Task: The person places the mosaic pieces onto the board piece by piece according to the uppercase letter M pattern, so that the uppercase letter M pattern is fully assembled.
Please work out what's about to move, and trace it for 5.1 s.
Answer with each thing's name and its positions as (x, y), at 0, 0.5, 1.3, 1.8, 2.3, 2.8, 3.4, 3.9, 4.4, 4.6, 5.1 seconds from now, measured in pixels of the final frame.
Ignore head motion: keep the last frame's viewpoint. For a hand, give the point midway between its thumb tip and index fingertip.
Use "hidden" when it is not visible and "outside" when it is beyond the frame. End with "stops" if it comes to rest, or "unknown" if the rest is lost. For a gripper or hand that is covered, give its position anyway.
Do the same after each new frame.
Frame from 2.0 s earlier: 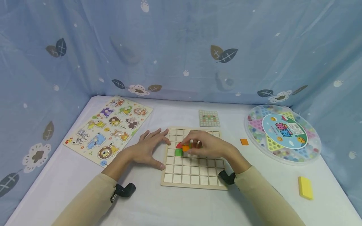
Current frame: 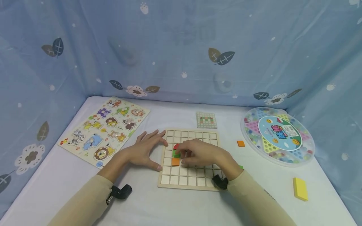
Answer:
green square tile: (241, 167) (241, 167) (241, 167) (241, 167) (241, 167) (240, 168) (244, 170) (243, 167) (239, 159) (237, 155) (224, 151)
right hand: (179, 160) (187, 158) (209, 157) (224, 159) (234, 164) (239, 167) (243, 171) (242, 167) (239, 159) (237, 156) (225, 152)

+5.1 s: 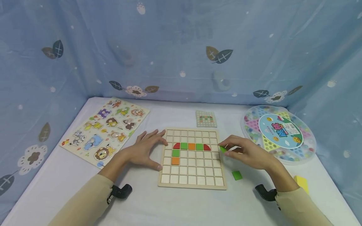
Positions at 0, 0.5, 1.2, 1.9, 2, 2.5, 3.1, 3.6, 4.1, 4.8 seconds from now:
green square tile: (223, 149) (211, 147) (198, 148) (192, 148) (192, 149) (192, 151) stops
right hand: (224, 151) (212, 149) (198, 150) (192, 151) (192, 151) (191, 153) (192, 155) (192, 154) (195, 155) (208, 156)

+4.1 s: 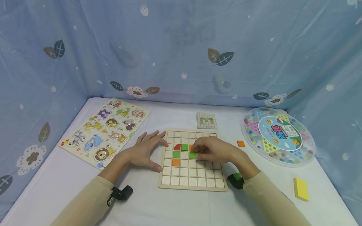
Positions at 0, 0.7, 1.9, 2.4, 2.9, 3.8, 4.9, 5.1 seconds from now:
green square tile: (238, 176) (238, 176) (238, 176) (238, 176) (238, 177) (236, 170) (227, 160) (225, 158)
right hand: (195, 156) (209, 157) (229, 166) (236, 169) (237, 173) (237, 171) (229, 160) (227, 159)

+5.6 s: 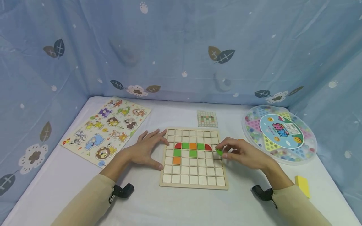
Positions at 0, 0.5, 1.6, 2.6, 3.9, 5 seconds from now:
green square tile: (219, 153) (213, 152) (209, 154) stops
right hand: (221, 154) (214, 154) (208, 154) (209, 154) (223, 145) (241, 144)

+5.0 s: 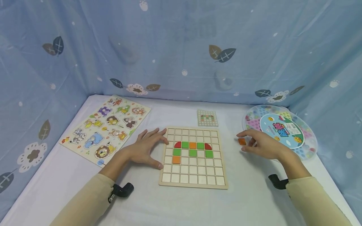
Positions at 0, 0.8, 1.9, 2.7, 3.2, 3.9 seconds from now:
orange square tile: (242, 141) (242, 147) (235, 143) (221, 145) (214, 153) (212, 157)
right hand: (242, 144) (241, 147) (237, 144) (223, 147) (214, 154) (210, 159)

